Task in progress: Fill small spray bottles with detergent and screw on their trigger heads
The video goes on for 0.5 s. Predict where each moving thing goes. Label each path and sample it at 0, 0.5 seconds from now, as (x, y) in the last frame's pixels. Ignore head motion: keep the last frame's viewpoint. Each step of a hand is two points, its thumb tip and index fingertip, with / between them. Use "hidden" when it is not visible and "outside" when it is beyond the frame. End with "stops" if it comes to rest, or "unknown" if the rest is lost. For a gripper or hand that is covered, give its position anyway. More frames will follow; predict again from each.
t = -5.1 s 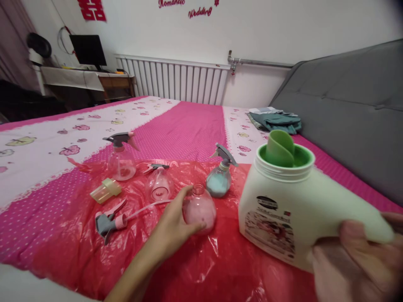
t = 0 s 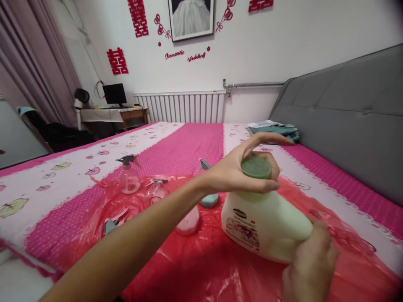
green detergent jug cap: (256, 169) (270, 166)
left hand: (287, 193)/(293, 150) (294, 172)/(276, 154)

